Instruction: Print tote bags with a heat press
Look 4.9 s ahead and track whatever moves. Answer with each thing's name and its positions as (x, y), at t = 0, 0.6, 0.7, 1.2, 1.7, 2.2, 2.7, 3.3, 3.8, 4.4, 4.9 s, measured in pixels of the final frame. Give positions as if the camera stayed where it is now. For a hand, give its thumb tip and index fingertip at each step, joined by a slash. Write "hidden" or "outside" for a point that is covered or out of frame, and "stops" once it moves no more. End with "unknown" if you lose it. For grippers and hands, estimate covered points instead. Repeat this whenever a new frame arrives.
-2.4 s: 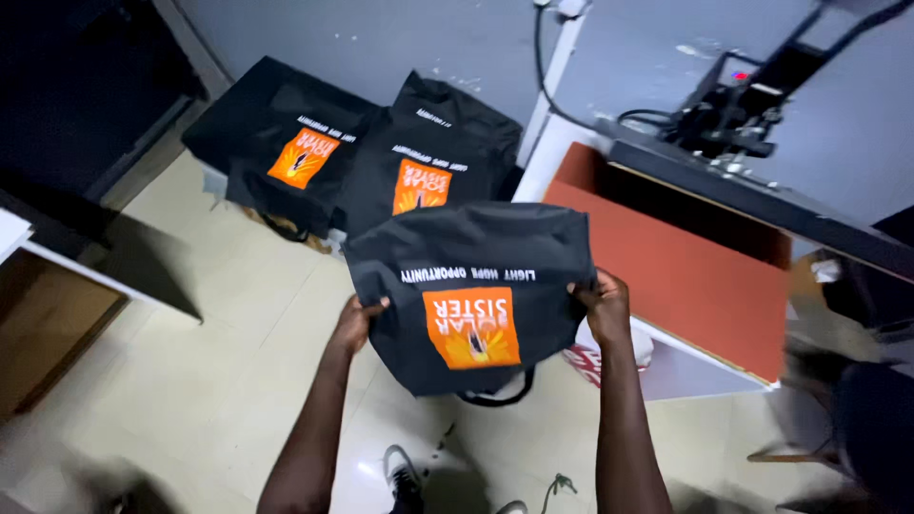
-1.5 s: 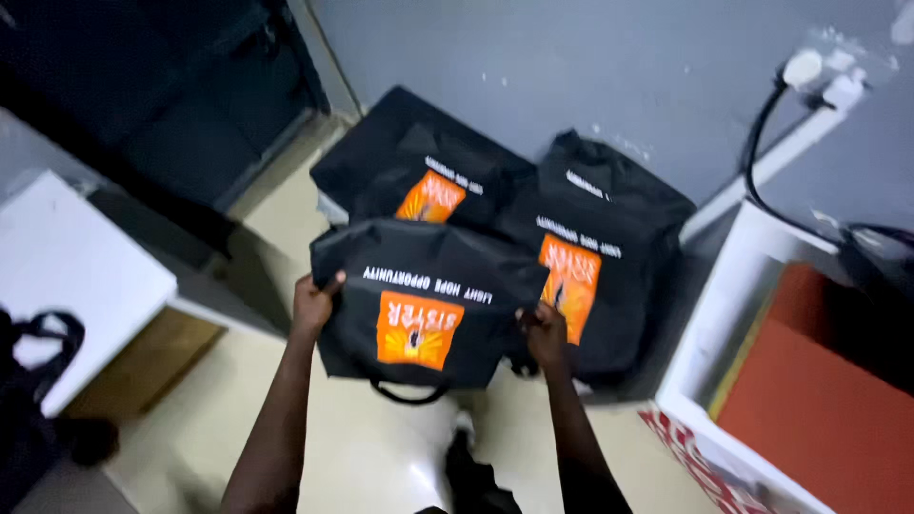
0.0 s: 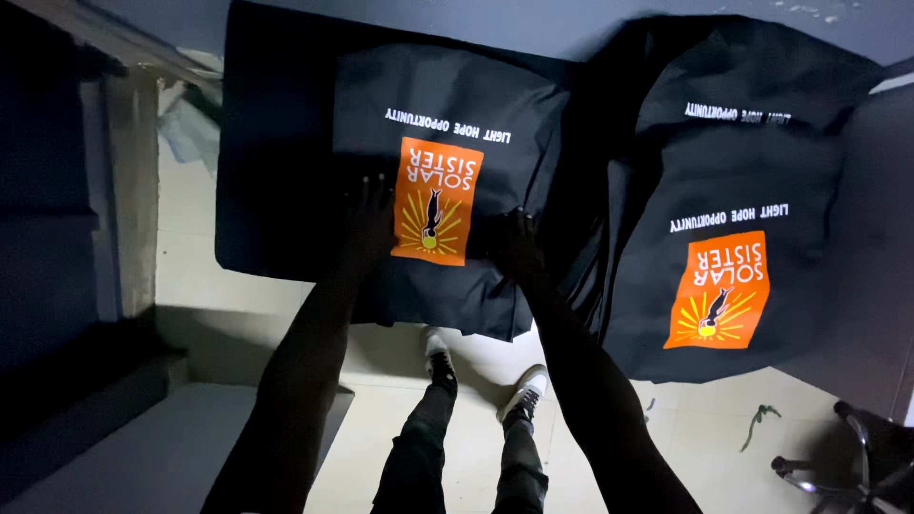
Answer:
black tote bag with orange logo: (721, 264) (721, 264) (721, 264) (721, 258) (742, 262) (790, 354) outside outside outside outside outside
left hand: (396, 229)/(398, 186) (527, 244)/(527, 204) (566, 247)/(572, 204) (645, 211)/(612, 182) (670, 222)/(637, 195) (641, 220)/(634, 212) (855, 341)/outside outside outside outside outside
right hand: (486, 252)/(501, 214) (534, 268)/(546, 238) (571, 276)/(576, 251) (642, 291)/(683, 249) (728, 283)/(753, 260) outside outside outside outside outside outside

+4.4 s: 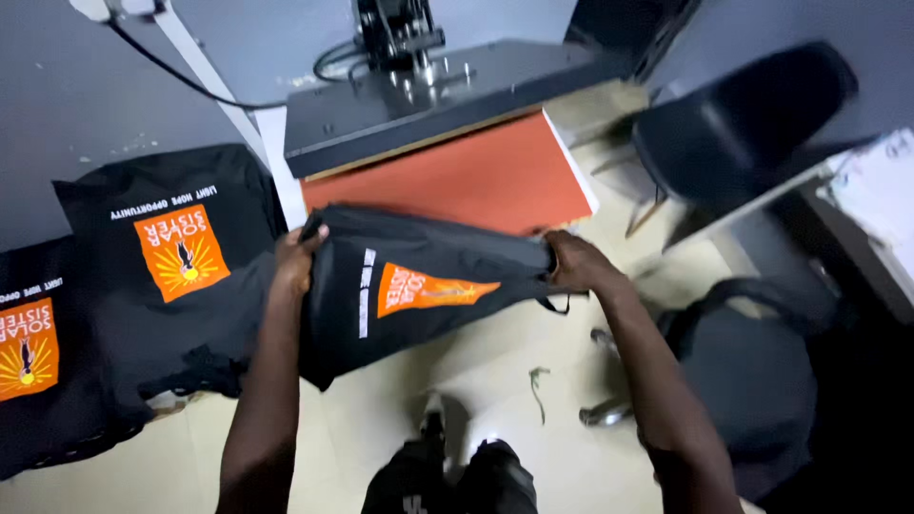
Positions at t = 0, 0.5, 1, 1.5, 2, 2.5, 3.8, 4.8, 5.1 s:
black tote bag with orange logo: (421, 287) (488, 249) (480, 240) (475, 244) (461, 215) (456, 219) (454, 206) (441, 192) (446, 186)
left hand: (331, 226)/(324, 227) (366, 232)/(359, 234) (357, 272)/(320, 282) (339, 271)/(344, 290) (333, 240)/(335, 259) (338, 245)/(335, 258) (329, 262)/(315, 271) (342, 272)/(331, 273) (362, 268)/(342, 262)
right hand: (540, 283)/(545, 244) (588, 164)/(598, 154) (568, 175)/(578, 171) (578, 194)/(589, 206) (552, 163)/(566, 157) (577, 168)/(596, 155) (557, 187)/(580, 177) (563, 182)/(587, 178) (566, 201)/(583, 186)

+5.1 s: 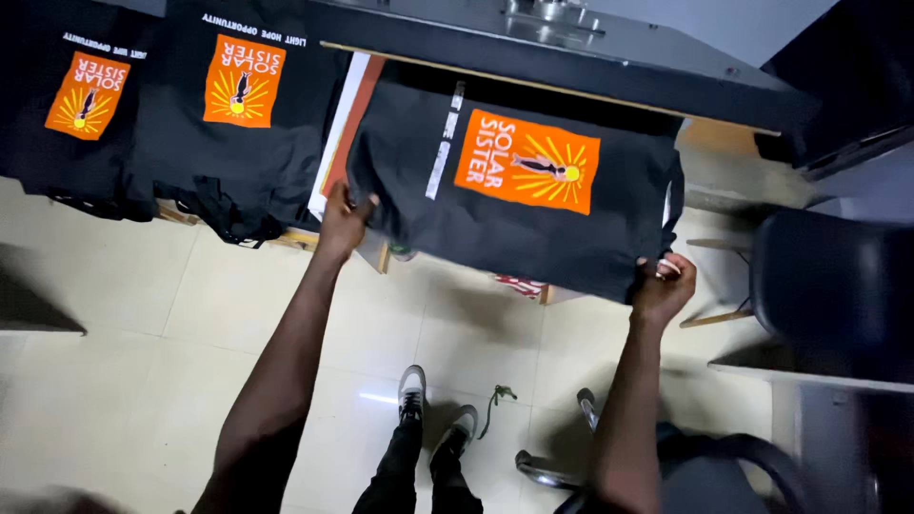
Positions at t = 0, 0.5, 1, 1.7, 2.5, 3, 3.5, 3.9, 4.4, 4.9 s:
black tote bag with orange logo: (514, 163) (513, 155) (513, 157) (517, 172) (490, 233) stops
black heat press lid with lever handle: (550, 40) (550, 40) (550, 40) (550, 40) (540, 27) (533, 66) (512, 109) (504, 112) (504, 119) (500, 121)
left hand: (378, 196)/(364, 178) (369, 201)/(351, 196) (372, 208)/(368, 178) (504, 254)/(485, 243) outside outside outside (495, 135)/(482, 137) (501, 188)/(502, 174) (499, 195)/(488, 184)
right hand: (639, 256)/(668, 252) (642, 249)/(641, 245) (593, 264)/(625, 244) (526, 254)/(529, 239) outside outside outside (491, 131)/(503, 160) (491, 187)/(501, 187) (494, 187)/(499, 186)

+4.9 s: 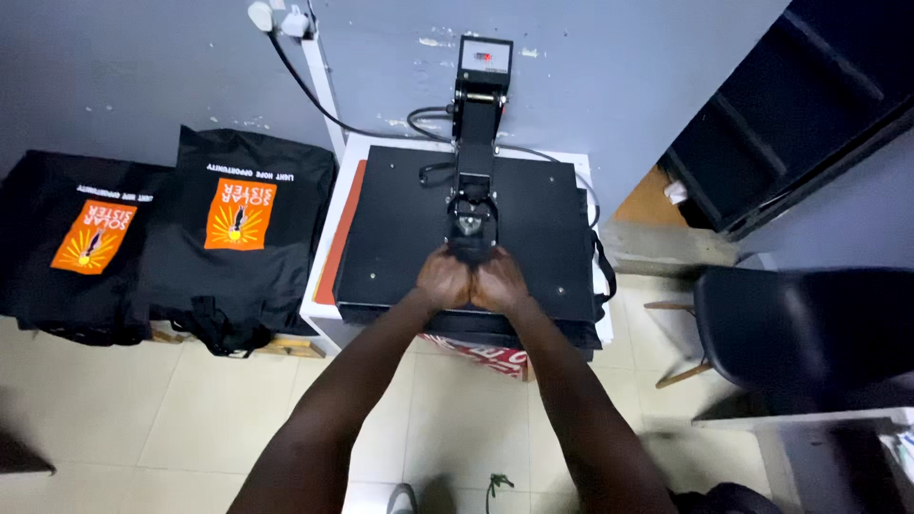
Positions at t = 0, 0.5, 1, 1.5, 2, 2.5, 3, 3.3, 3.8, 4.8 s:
left hand: (475, 289)/(466, 281) (475, 269)/(478, 260) (471, 273)/(468, 271) (470, 289)/(458, 279) (481, 277)/(475, 264) (475, 290)/(480, 252) (481, 233)/(459, 212) (479, 222)/(450, 200) (484, 191)/(472, 227) (491, 220)/(483, 199)
right hand: (471, 285)/(475, 284) (468, 280)/(473, 277) (469, 281)/(475, 282) (467, 280)/(473, 281) (469, 281)/(475, 283) (458, 284)/(471, 277) (464, 250)/(462, 236) (471, 232)/(490, 203) (486, 196)/(488, 237) (483, 219)/(491, 227)

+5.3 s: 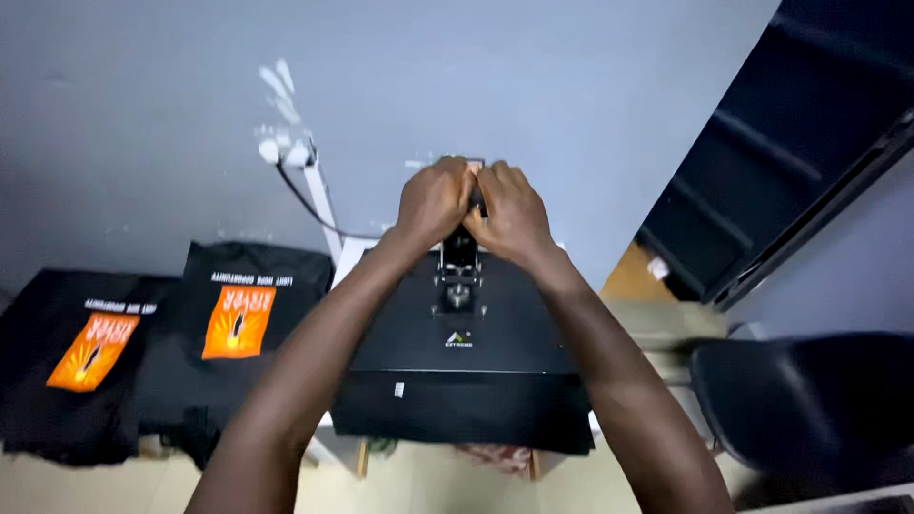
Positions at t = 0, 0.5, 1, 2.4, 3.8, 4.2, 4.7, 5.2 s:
black tote bag with orange logo: (460, 405) (460, 405) (460, 405) (460, 366) (456, 423) (452, 416) (436, 446) (417, 448)
black heat press lid with lever handle: (458, 300) (461, 280) (463, 287) (464, 257) stops
left hand: (474, 172)/(466, 190) (471, 78)/(468, 49) (460, 76)/(465, 12) (475, 467)/(483, 427) (425, 489)/(386, 464) (427, 462)/(425, 442) (399, 502)/(402, 459) (354, 484)/(348, 464)
right hand: (474, 205)/(479, 195) (482, 85)/(478, 47) (481, 65)/(477, 15) (483, 462)/(482, 428) (444, 486)/(443, 481) (445, 490)/(446, 476) (510, 439)/(525, 417) (532, 476)/(531, 471)

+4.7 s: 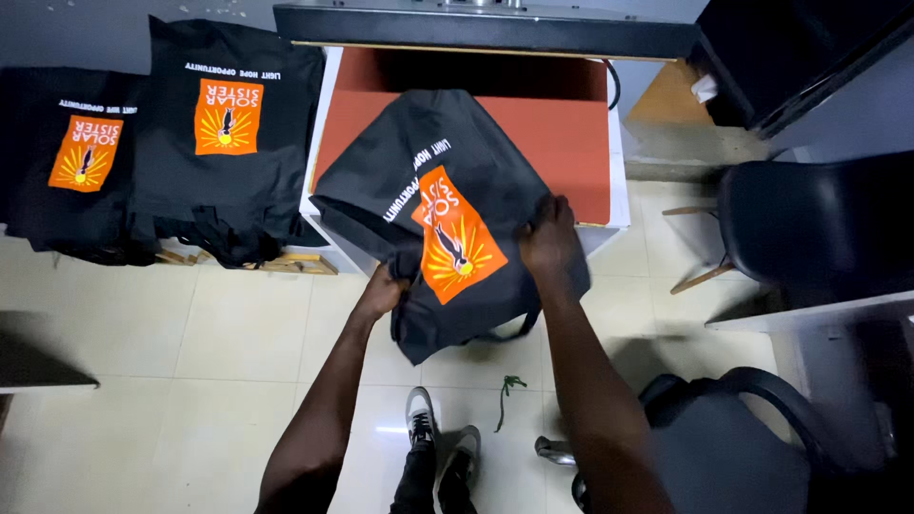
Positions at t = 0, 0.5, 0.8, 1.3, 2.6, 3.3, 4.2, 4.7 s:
black tote bag with orange logo: (446, 223) (426, 233) (425, 240) (393, 266) (79, 241) outside outside (60, 132)
left hand: (409, 278)/(411, 242) (365, 262)/(357, 246) (350, 282)/(350, 259) (304, 262)/(301, 249) outside outside outside outside
right hand: (523, 217)/(541, 198) (540, 267)/(539, 263) (506, 247)/(508, 246) (469, 246)/(472, 246) (205, 186)/(203, 177) (115, 169)/(119, 156) (136, 129)/(115, 131) (132, 152)/(144, 158)

